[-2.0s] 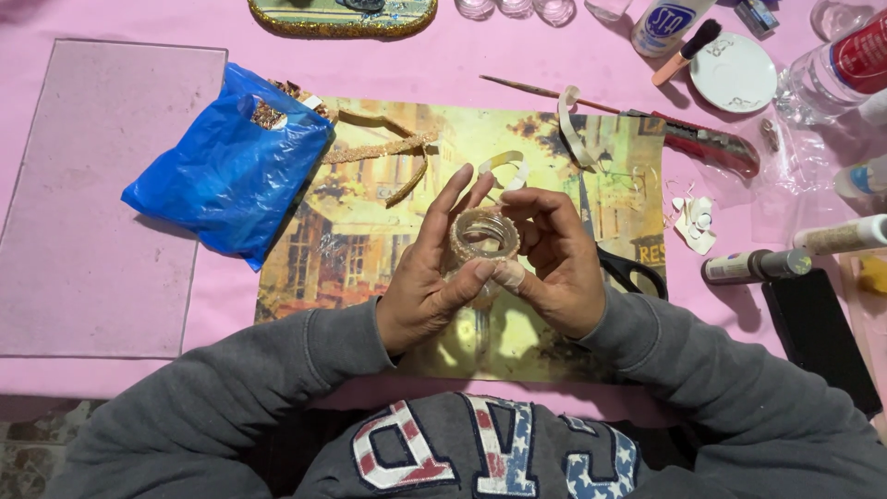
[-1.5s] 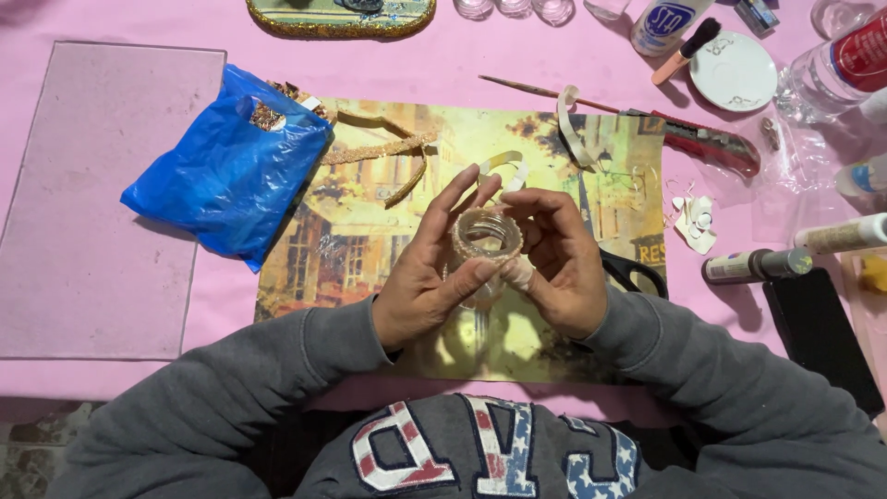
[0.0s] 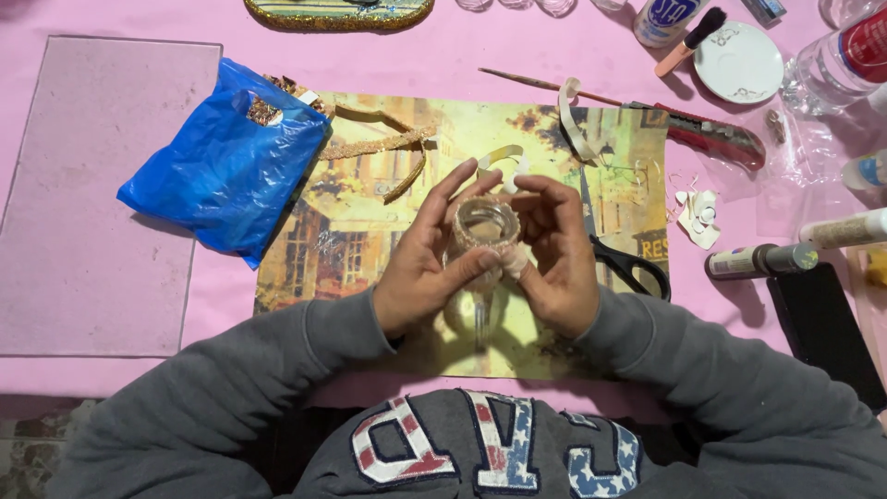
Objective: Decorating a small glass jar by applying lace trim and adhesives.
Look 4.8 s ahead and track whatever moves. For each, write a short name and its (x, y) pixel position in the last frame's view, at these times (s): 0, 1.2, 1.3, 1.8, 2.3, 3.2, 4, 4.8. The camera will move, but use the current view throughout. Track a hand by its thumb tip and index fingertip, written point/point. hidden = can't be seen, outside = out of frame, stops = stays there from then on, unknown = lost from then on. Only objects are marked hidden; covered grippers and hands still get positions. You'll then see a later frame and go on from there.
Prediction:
left hand: (498, 256)/(472, 159) (345, 158)/(354, 209) (351, 170)/(373, 221) (468, 253)/(459, 178) (472, 252)/(453, 183) (474, 248)/(483, 231) (474, 247)/(479, 245) (480, 254)/(467, 169)
right hand: (502, 243)/(518, 172) (560, 192)/(550, 184) (575, 196)/(553, 181) (492, 251)/(499, 178) (490, 250)/(499, 182) (486, 248)/(505, 176) (485, 246)/(503, 178) (492, 249)/(501, 175)

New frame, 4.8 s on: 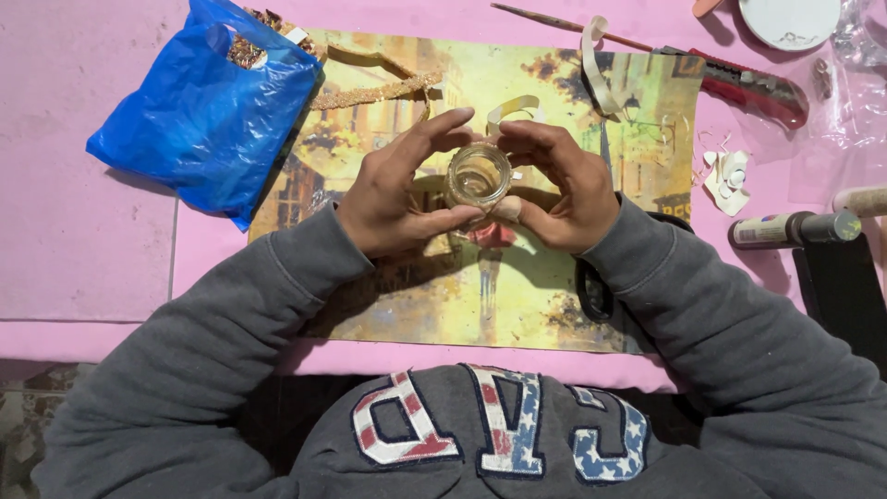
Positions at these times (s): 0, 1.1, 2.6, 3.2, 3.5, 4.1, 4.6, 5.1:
right hand: (495, 201)/(509, 117) (505, 196)/(512, 128) (498, 187)/(504, 150) (496, 188)/(505, 148) (497, 189)/(507, 147) (499, 189)/(509, 145) (497, 195)/(511, 139) (503, 255)/(486, 213)

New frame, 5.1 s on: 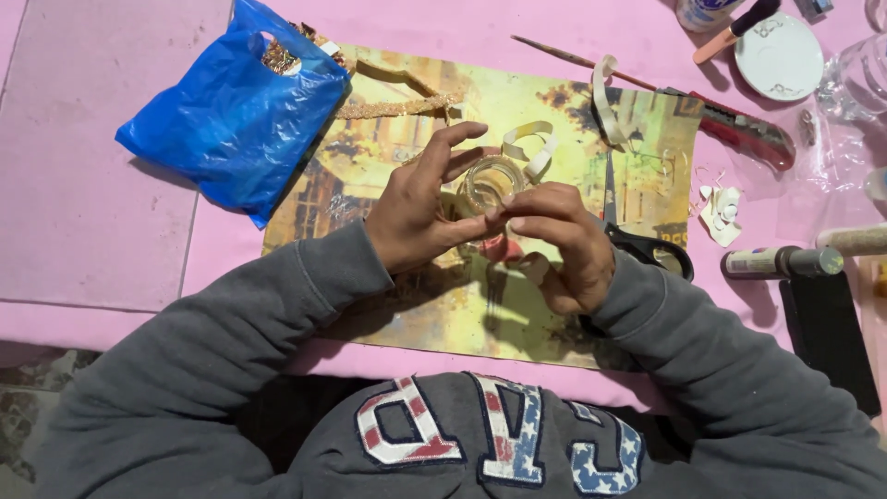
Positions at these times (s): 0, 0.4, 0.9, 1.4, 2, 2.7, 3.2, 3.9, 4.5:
small glass jar with lace trim: (492, 191) (492, 192) (492, 192) (496, 193) (495, 191) (493, 190) (495, 195) (503, 222) (503, 220)
black-handled scissors: (618, 240) (618, 240) (618, 240) (618, 240) (618, 240) (618, 240) (606, 241) (690, 170) (692, 184)
left hand: (501, 213)/(485, 130) (496, 216)/(485, 127) (501, 221)/(485, 126) (502, 221)/(484, 120) (510, 226)/(491, 126) (499, 217)/(486, 131) (499, 225)/(494, 135) (502, 253)/(513, 155) (502, 253)/(503, 219)
right hand: (524, 266)/(511, 225) (525, 264)/(513, 216) (545, 209)/(566, 190) (513, 211)/(514, 152) (514, 211)/(520, 151) (597, 148)/(592, 161) (593, 233)/(601, 213) (669, 135)/(653, 119) (631, 200)/(617, 201)

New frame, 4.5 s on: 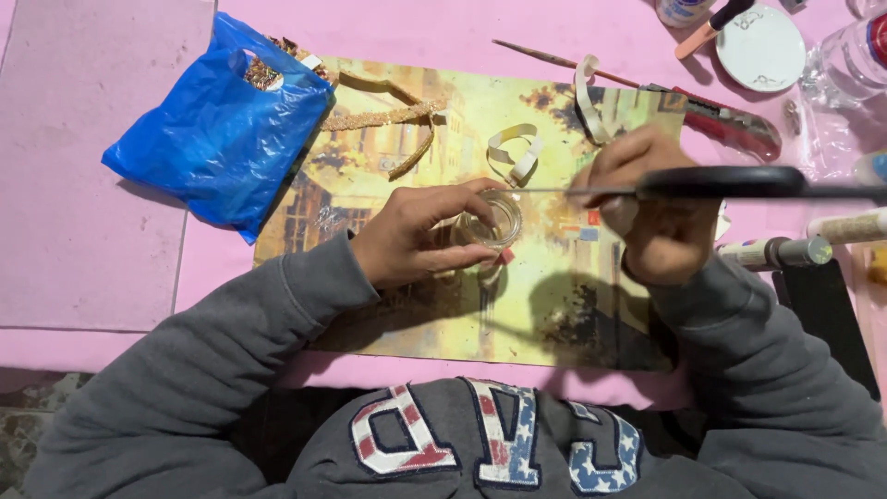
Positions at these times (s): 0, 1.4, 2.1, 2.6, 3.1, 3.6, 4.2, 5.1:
black-handled scissors: (665, 186) (616, 244) (614, 243) (611, 270) (624, 132) (590, 136) (565, 162) (573, 150)
left hand: (490, 258)/(488, 224) (505, 258)/(494, 245) (503, 257)/(492, 244) (505, 259)/(491, 249) (492, 243)/(482, 228) (491, 239)/(489, 232) (496, 247)/(479, 172) (489, 246)/(489, 174)
right hand: (614, 201)/(599, 203) (614, 272)/(579, 248) (620, 268)/(577, 248) (613, 287)/(580, 264) (601, 131)/(621, 160) (577, 133)/(578, 178) (570, 181)/(599, 183) (507, 237)/(511, 182)

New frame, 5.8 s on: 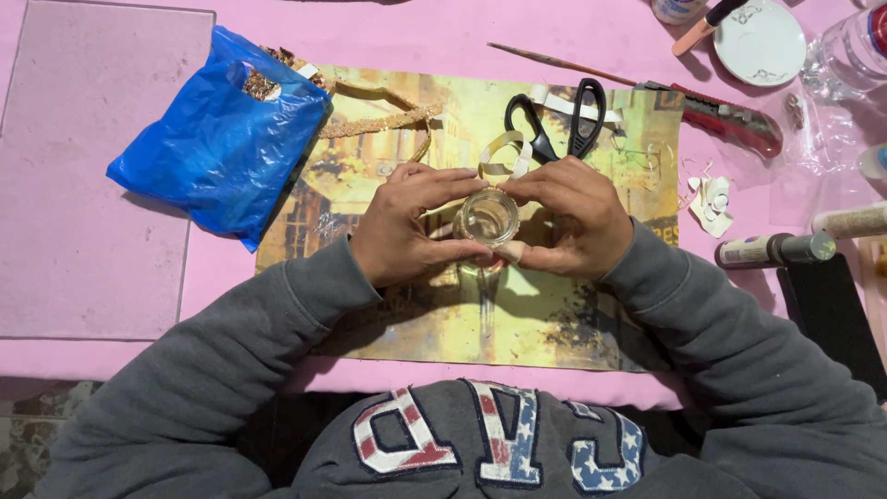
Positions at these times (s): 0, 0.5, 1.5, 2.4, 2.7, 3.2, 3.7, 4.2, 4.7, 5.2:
left hand: (490, 255)/(485, 183) (490, 252)/(484, 184) (489, 252)/(482, 186) (499, 289)/(518, 197) (505, 284)/(518, 198) (505, 284)/(526, 217) (415, 160)/(427, 169) (469, 255)/(483, 151) (493, 241)/(486, 163) (489, 246)/(488, 174)
right hand: (498, 245)/(504, 189) (494, 244)/(504, 189) (492, 242)/(504, 189) (552, 194)/(518, 164) (549, 189)/(517, 167) (548, 183)/(517, 164) (543, 171)/(526, 158) (496, 254)/(496, 166) (517, 251)/(514, 144) (571, 248)/(483, 175)

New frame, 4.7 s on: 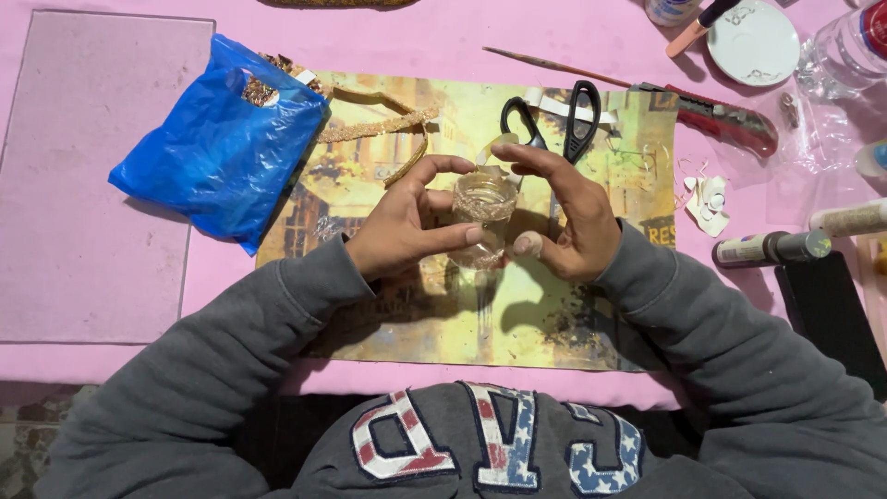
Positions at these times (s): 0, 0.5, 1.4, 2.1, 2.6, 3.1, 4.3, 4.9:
small glass jar with lace trim: (484, 216) (487, 233) (491, 248) (491, 248) (490, 249) (493, 252) (485, 213) (483, 217)
left hand: (489, 242)/(482, 165) (486, 247)/(484, 176) (489, 245)/(487, 179) (490, 245)/(485, 176) (490, 251)/(487, 175) (483, 252)/(483, 181) (492, 246)/(462, 147) (484, 246)/(482, 154)
right hand: (513, 252)/(509, 146) (565, 247)/(478, 177) (534, 264)/(475, 194) (518, 227)/(478, 192) (534, 220)/(479, 194) (550, 210)/(475, 194) (527, 189)/(505, 156) (522, 179)/(504, 169)

